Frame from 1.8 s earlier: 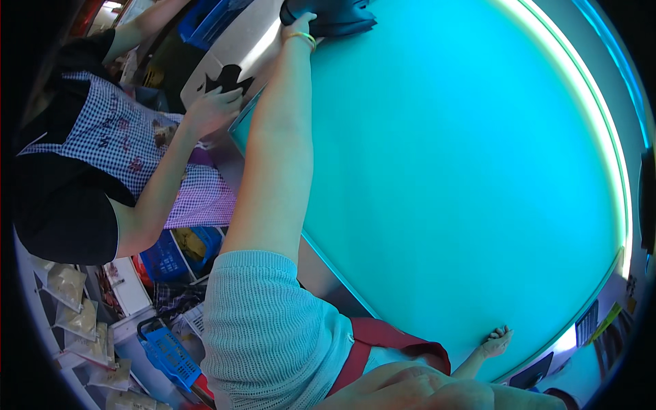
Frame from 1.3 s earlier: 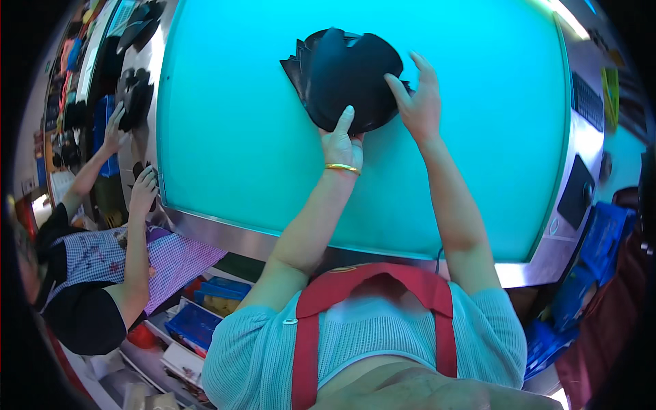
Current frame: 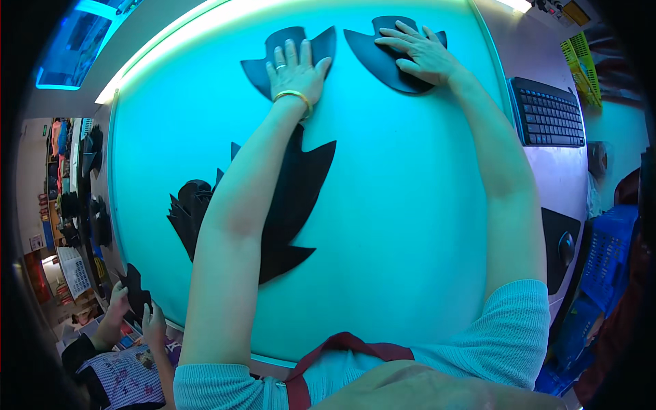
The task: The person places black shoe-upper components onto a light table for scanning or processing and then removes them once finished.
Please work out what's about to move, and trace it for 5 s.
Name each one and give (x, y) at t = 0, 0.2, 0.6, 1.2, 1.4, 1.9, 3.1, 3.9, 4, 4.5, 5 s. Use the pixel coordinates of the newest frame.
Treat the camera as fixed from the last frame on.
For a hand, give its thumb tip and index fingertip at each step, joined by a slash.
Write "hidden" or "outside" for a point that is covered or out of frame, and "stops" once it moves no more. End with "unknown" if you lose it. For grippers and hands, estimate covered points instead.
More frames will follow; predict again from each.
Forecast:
stack of black shoe uppers: (241, 217) (241, 217) (241, 217) (241, 217) (241, 217) (233, 215) (217, 241) (248, 253) (251, 250) (222, 255) (223, 267)
black shoe upper piece: (395, 56) (404, 52) (400, 52) (411, 55) stops
black shoe upper piece: (288, 61) (302, 55) (291, 64) (295, 72) stops
black shoe upper piece: hidden hidden hidden (304, 175) (302, 156) (297, 168) stops
black shoe upper piece: hidden hidden hidden hidden hidden hidden (338, 258) (329, 257) (329, 265) (313, 268) (316, 267)
left hand: (329, 59)/(303, 39) (344, 50)/(318, 32) (325, 66)/(295, 44) (335, 187)/(308, 152) (340, 156)/(305, 127) (257, 256)/(229, 235) (355, 259)/(337, 232) (262, 231)/(248, 209) (260, 234)/(244, 214) (256, 267)/(233, 247) (271, 321)/(246, 301)
right hand: (399, 60)/(379, 39) (408, 57)/(385, 34) (387, 64)/(366, 33) (413, 203)/(419, 166) (417, 196)/(421, 161) (278, 289)/(262, 257) (429, 267)/(429, 236) (305, 292)/(299, 257) (305, 299)/(301, 268) (291, 293)/(291, 264) (218, 240)/(218, 207)

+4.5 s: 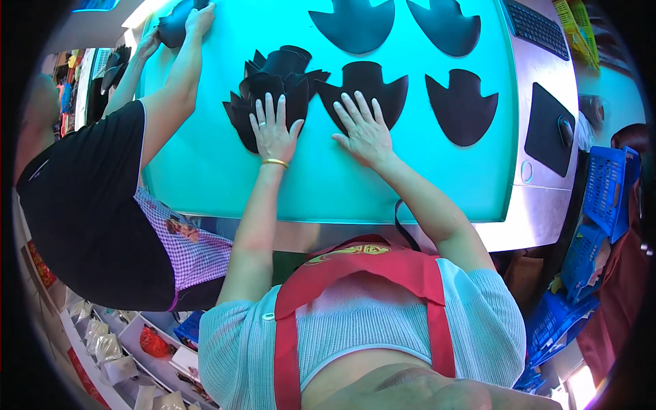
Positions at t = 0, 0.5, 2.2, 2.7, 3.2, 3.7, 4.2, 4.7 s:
stack of black shoe uppers: (273, 97) (271, 110) (277, 126) (266, 140) hidden hidden hidden hidden
black shoe upper piece: (461, 108) (461, 108) (461, 108) (461, 108) (461, 108) (461, 108) (454, 97) (453, 94)
black shoe upper piece: hidden hidden (322, 193) (322, 193) (382, 187) (443, 183) (446, 185) (449, 184)
black shoe upper piece: hidden hidden hidden (246, 178) (222, 181) (229, 184) stops
left hand: (300, 117)/(283, 93) (307, 177)/(286, 151) (218, 90)/(195, 84) (260, 160)/(239, 143) (266, 147)/(253, 128) (382, 140)/(380, 112) (381, 115)/(375, 90) unknown
right hand: (335, 135)/(339, 103) (268, 89)/(271, 63) (243, 82)/(241, 56) (279, 143)/(275, 112) (393, 199)/(389, 171) (427, 194)/(432, 165) (443, 119)/(450, 94) (444, 191)/(440, 167)

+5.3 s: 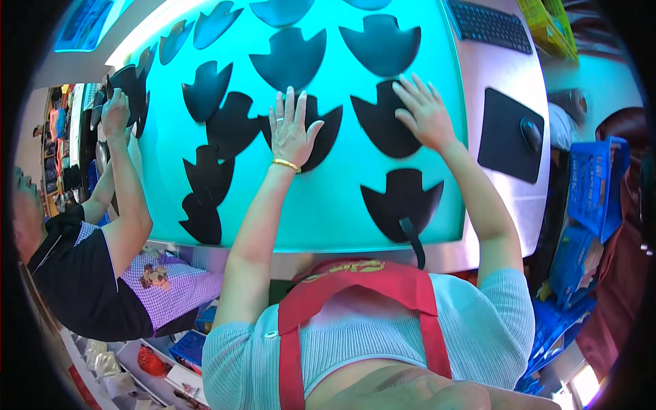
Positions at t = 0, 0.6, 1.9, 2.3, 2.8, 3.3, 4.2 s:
black shoe upper piece: (392, 120) (395, 120) (395, 120) (395, 120) (395, 120) (402, 121) (402, 104)
black shoe upper piece: (206, 91) (206, 91) (214, 76) (211, 77) (218, 73) (212, 65) (213, 75)
right hand: (395, 115)/(394, 87) (342, 14)/outside (370, 85)/(374, 62) (387, 114)/(390, 92) (385, 131)/(388, 110) (397, 132)/(403, 107) (335, 182)/(329, 152)

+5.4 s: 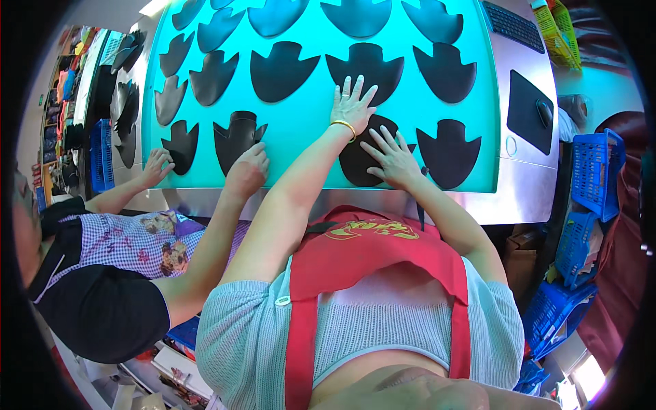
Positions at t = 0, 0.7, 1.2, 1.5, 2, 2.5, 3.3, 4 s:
black shoe upper piece: (449, 154) (449, 154) (449, 154) (449, 154) (449, 154) (449, 154) (445, 152) (437, 149)
black shoe upper piece: (371, 152) (371, 143) (371, 141) (372, 143) (364, 142) (359, 139) (349, 138) (340, 138)
black shoe upper piece: hidden (286, 133) (286, 133) (290, 134) (291, 137) (277, 143) (269, 145) (269, 145)
left hand: (374, 107)/(375, 85) (386, 160)/(389, 130) (385, 170)/(386, 140) (318, 159)/(306, 132) (320, 159)/(310, 131) (309, 148)/(291, 126) (353, 163)/(339, 142) (386, 177)/(372, 164)
right hand: (368, 169)/(364, 141) (361, 49)/(361, 33) (358, 48)/(359, 27) (371, 168)/(364, 142) (364, 174)/(356, 148) (361, 172)/(355, 145) (446, 176)/(442, 158) (532, 118)/(542, 107)

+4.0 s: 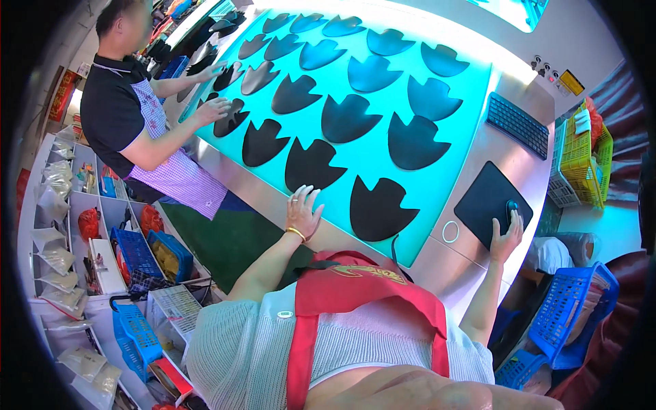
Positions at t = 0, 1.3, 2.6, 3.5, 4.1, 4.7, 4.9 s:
left hand: (322, 206)/(317, 189) (323, 206)/(318, 191) (322, 205)/(317, 191) (345, 195)/(344, 184) (412, 174)/(412, 160) (308, 205)/(305, 190) (316, 209)/(315, 196)
right hand: (498, 218)/(514, 209) (512, 206)/(525, 206) (517, 206)/(527, 207) (520, 204)/(532, 208) (520, 210)/(531, 212) (521, 207)/(532, 210) (522, 204)/(532, 208)

